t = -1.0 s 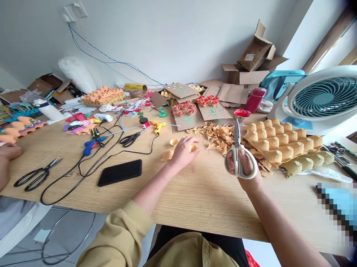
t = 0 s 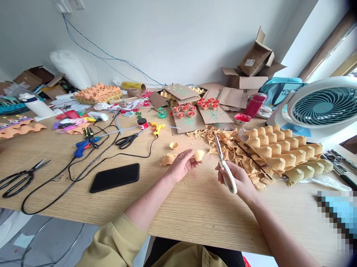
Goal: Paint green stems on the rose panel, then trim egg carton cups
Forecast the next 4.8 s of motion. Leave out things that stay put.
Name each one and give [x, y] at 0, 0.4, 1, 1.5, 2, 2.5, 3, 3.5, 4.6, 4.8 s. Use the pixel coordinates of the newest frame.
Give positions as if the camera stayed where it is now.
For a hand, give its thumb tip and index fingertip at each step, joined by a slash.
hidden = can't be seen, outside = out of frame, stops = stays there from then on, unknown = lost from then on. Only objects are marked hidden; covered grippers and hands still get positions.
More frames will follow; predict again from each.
white-handled scissors: [224, 165] [219, 168] [216, 168] [211, 168] [211, 168] [212, 167] [215, 169] [217, 168] [220, 165] [219, 166]
left hand: [196, 150]/[199, 154] [204, 158]/[199, 160] [201, 157]/[199, 157] [201, 160]/[196, 149] [204, 164]/[197, 154] [204, 167]/[198, 156] [205, 166]/[197, 153] [204, 166]/[197, 154] [202, 161]/[200, 151] [203, 164]/[199, 152]
right hand: [218, 168]/[216, 172] [214, 172]/[215, 178] [214, 170]/[217, 176] [210, 171]/[215, 174] [211, 173]/[215, 172] [212, 173]/[218, 174] [214, 174]/[223, 176] [215, 173]/[223, 176] [217, 167]/[225, 174] [216, 169]/[220, 173]

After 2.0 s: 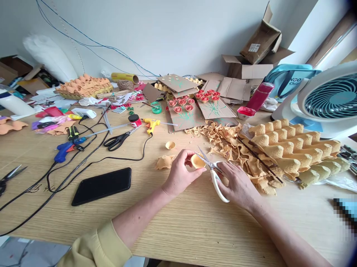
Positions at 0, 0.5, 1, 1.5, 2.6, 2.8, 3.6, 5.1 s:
white-handled scissors: [214, 171] [215, 171] [218, 174] [220, 172] [224, 168] [223, 169] [219, 177] [222, 178]
right hand: [214, 177]/[218, 177] [215, 178]/[222, 179] [217, 179]/[228, 182] [219, 178]/[228, 181] [220, 172]/[229, 179] [219, 173]/[224, 178] [216, 181]/[220, 185] [220, 183]/[233, 188]

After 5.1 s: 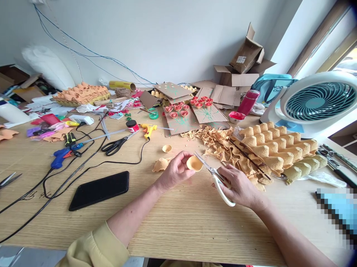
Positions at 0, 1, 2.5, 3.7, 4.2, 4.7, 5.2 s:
left hand: [198, 173]/[194, 159] [198, 175]/[196, 162] [195, 168]/[196, 159] [194, 169]/[198, 162] [196, 170]/[201, 162] [195, 171]/[200, 164] [192, 169]/[198, 166]
right hand: [214, 182]/[225, 186] [215, 182]/[225, 186] [216, 181]/[227, 185] [215, 180]/[223, 183] [213, 182]/[219, 181] [213, 183]/[222, 184] [216, 182]/[225, 186]

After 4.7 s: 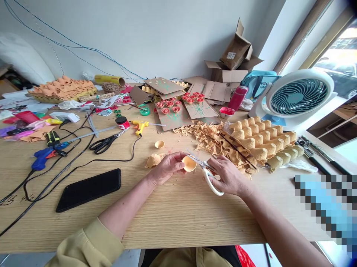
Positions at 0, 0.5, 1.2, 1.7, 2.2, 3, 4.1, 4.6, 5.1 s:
white-handled scissors: [205, 170] [207, 169] [211, 163] [210, 163] [212, 176] [209, 169] [203, 171] stops
small egg carton cup: [189, 163] [186, 164] [185, 157] [181, 156] [177, 153] [177, 153] [181, 154] [183, 157] [183, 157]
left hand: [187, 165]/[192, 158] [183, 163]/[189, 160] [184, 160]/[189, 151] [189, 167]/[188, 149] [187, 160]/[181, 150] [181, 159]/[183, 149] [189, 161]/[182, 149] [191, 164]/[183, 152] [192, 164]/[183, 152]
right hand: [204, 176]/[213, 176] [207, 174]/[215, 177] [207, 168]/[211, 174] [205, 170]/[211, 175] [213, 175]/[223, 180] [208, 168]/[207, 180] [199, 175]/[202, 179] [199, 176]/[202, 180] [199, 176]/[206, 182]

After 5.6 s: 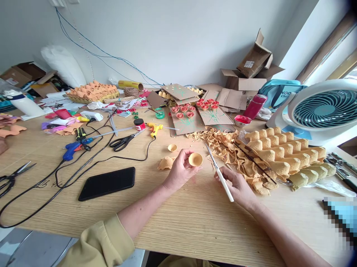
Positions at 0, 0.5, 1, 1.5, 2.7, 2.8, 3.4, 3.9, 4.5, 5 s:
white-handled scissors: [219, 173] [220, 173] [222, 171] [215, 184] [222, 176] [220, 176] [221, 172] [221, 172] [223, 172] [222, 177]
small egg carton cup: [195, 159] [197, 158] [198, 158] [171, 135] [184, 151] stops
rough-edged egg carton cup: [166, 163] [166, 163] [166, 163] [166, 163] [166, 163] [166, 163] [174, 155] [198, 156] [198, 162] [193, 166]
left hand: [204, 167]/[194, 155] [202, 166]/[199, 153] [200, 164]/[200, 149] [176, 140]/[171, 130] [177, 150]/[177, 145] [171, 146]/[172, 147] [179, 163]/[179, 156] [192, 154]/[198, 156] [193, 155]/[198, 161] [193, 155]/[197, 162]
right hand: [215, 177]/[218, 183] [216, 176]/[217, 182] [218, 174]/[221, 181] [214, 186]/[222, 189] [222, 179]/[231, 185] [221, 180]/[230, 185] [220, 178]/[229, 183] [218, 176]/[222, 183] [219, 177]/[223, 181] [218, 179]/[221, 183]

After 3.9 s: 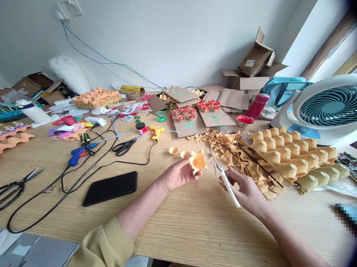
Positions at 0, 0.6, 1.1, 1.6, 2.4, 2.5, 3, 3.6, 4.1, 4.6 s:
white-handled scissors: [224, 176] [226, 175] [225, 181] [220, 167] [232, 164] [231, 162] [221, 179] stops
rough-edged egg carton cup: [198, 161] [199, 168] [194, 171] [199, 178] [210, 168] [208, 165] [195, 156] [204, 165] [204, 165] [201, 163]
left hand: [193, 157]/[200, 159] [194, 159]/[200, 164] [194, 158]/[199, 165] [200, 162]/[205, 172] [208, 172]/[212, 166] [205, 169]/[209, 164] [191, 158]/[193, 156] [202, 168]/[202, 164] [199, 165]/[202, 161] [203, 169]/[200, 158]
right hand: [220, 180]/[225, 187] [222, 181]/[226, 185] [221, 183]/[225, 187] [210, 182]/[210, 176] [218, 173]/[222, 172] [220, 173]/[222, 172] [217, 185]/[222, 186] [216, 184]/[223, 186] [218, 183]/[230, 189] [216, 182]/[227, 189]

